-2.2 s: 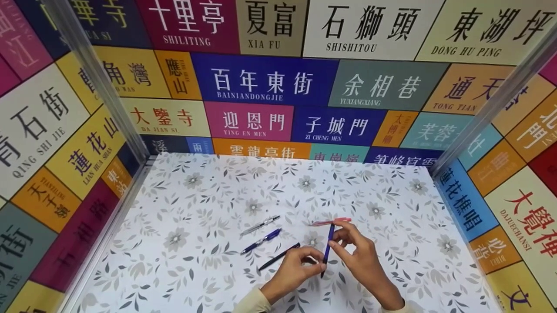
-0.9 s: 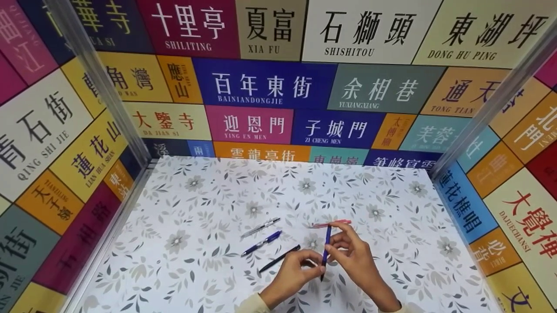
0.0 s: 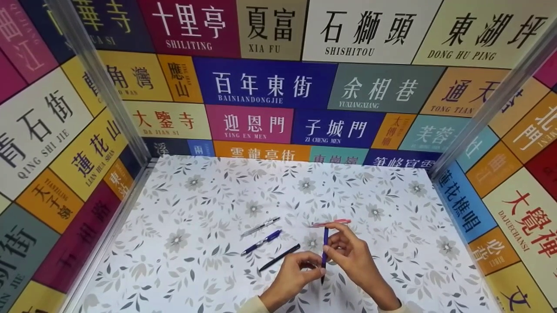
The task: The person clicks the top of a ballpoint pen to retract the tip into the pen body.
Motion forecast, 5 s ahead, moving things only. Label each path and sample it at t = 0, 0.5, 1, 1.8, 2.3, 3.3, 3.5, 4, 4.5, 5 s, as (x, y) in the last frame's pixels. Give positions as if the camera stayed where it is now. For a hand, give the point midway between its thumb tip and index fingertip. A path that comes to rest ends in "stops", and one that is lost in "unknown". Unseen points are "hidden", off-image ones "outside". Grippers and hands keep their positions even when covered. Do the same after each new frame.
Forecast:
left hand: (330, 263) (329, 262) (324, 259) (323, 255) (322, 254) (325, 253) stops
right hand: (329, 232) (329, 231) (331, 230) (340, 231) (341, 233) (348, 238) (349, 239) (351, 241) stops

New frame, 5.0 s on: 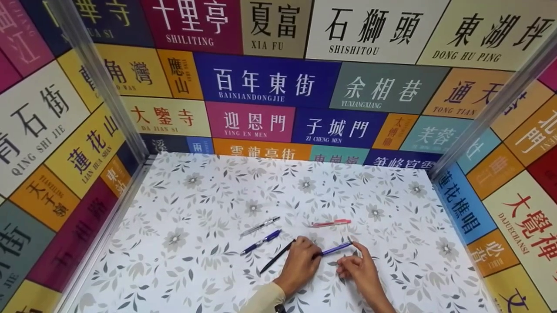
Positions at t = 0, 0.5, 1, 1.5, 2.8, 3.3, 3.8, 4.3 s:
left hand: (327, 250) (326, 250) (326, 250) (326, 250) (326, 227) (324, 224) stops
right hand: (352, 246) (352, 247) (352, 247) (353, 246) (358, 233) (355, 228) (355, 223) (357, 220)

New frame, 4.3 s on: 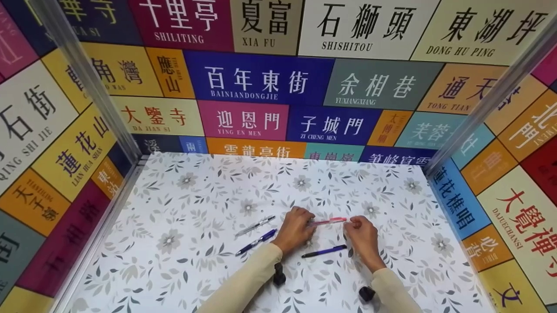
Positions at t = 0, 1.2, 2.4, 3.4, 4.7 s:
red pen: (326, 222) (326, 222) (326, 222) (326, 224) (319, 233)
left hand: (320, 218) (319, 219) (320, 218) (318, 222) (312, 232)

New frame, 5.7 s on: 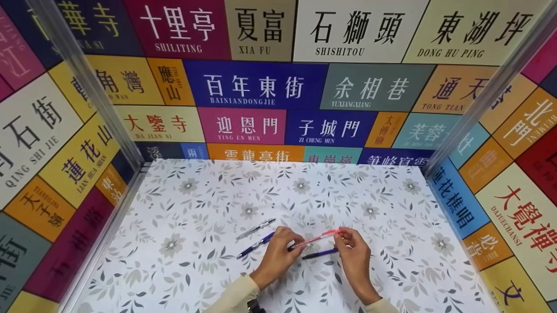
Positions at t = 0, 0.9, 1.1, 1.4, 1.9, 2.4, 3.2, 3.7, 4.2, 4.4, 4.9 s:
red pen: (317, 238) (317, 242) (316, 243) (316, 244) (314, 245) (313, 246) (310, 246) (309, 248) stops
left hand: (311, 240) (311, 248) (313, 250) (312, 252) (313, 254) (314, 257) (314, 258) stops
right hand: (342, 227) (338, 226) (337, 225) (335, 225) (330, 226) (324, 227) (317, 227) stops

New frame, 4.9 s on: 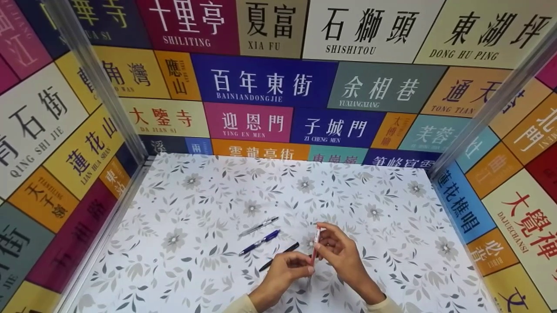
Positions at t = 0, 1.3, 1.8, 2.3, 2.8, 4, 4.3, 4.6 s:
red pen: (314, 251) (315, 249) (314, 246) (315, 242) (314, 239) (316, 234) stops
left hand: (318, 262) (317, 262) (314, 258) (312, 250) (309, 242) (310, 234) stops
right hand: (320, 230) (322, 229) (327, 228) (334, 226) (337, 227) (340, 229) stops

